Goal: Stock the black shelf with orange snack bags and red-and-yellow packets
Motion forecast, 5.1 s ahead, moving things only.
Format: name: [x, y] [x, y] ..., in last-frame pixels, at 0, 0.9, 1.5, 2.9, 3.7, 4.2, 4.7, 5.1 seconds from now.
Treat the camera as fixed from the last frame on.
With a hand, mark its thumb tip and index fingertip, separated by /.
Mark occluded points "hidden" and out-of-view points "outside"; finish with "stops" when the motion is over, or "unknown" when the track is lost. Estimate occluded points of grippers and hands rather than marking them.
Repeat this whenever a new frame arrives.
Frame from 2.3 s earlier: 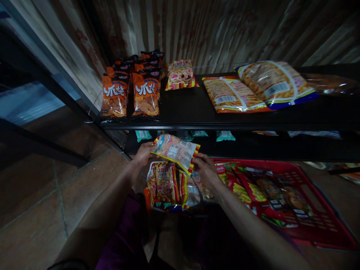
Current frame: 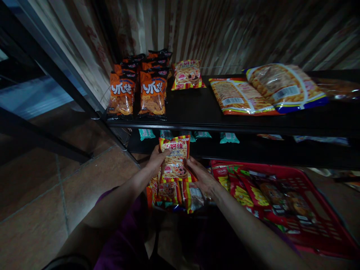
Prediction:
red-and-yellow prawn cracker packet: [175, 157] [183, 154] [182, 154] [182, 173] [205, 78] [192, 81] stops
left hand: [172, 149]/[167, 145] [178, 157]/[178, 153] [177, 156]/[177, 153] [176, 163]/[176, 159] [198, 88]/[181, 74] [191, 95]/[186, 82] [190, 101]/[184, 85] [190, 102]/[181, 85]
right hand: [184, 161]/[181, 155] [189, 160]/[188, 153] [189, 158]/[189, 153] [196, 176]/[188, 166] [212, 80]/[213, 75] [203, 85]/[199, 83] unknown

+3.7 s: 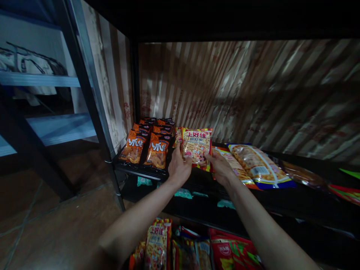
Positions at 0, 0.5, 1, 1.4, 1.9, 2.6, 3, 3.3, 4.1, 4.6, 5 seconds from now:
red-and-yellow prawn cracker packet: [196, 147] [188, 144] [187, 144] [187, 144] [186, 144] [186, 145] [186, 143] [186, 143] [186, 143] [187, 146] [185, 148]
left hand: [190, 157]/[180, 143] [185, 158]/[183, 147] [185, 162]/[181, 148] stops
right hand: [200, 153]/[201, 149] [195, 151]/[193, 148] unknown

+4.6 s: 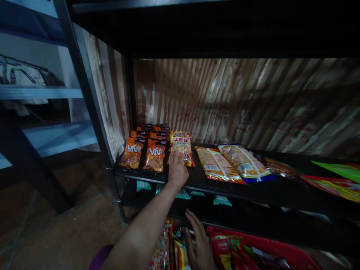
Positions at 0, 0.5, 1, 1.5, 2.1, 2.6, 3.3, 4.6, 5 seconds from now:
red-and-yellow prawn cracker packet: [182, 256] [182, 256] [182, 256] [182, 256] [185, 253] [187, 239] [188, 238] [189, 243] [179, 234]
left hand: [182, 166]/[183, 154] [174, 266]/[179, 245] outside outside outside outside/[177, 269] [179, 256]/[184, 249] outside/[180, 241] unknown
right hand: [188, 231]/[186, 216] outside/[194, 268] outside/[191, 266] outside/[197, 267] outside/[200, 259] outside/[196, 262] outside/[191, 260] [212, 238]/[207, 241] [195, 226]/[193, 231]

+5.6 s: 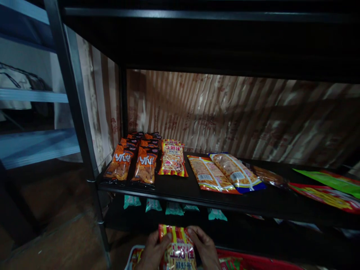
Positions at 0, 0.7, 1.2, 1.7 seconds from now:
red-and-yellow prawn cracker packet: [179, 256] [176, 264] outside outside

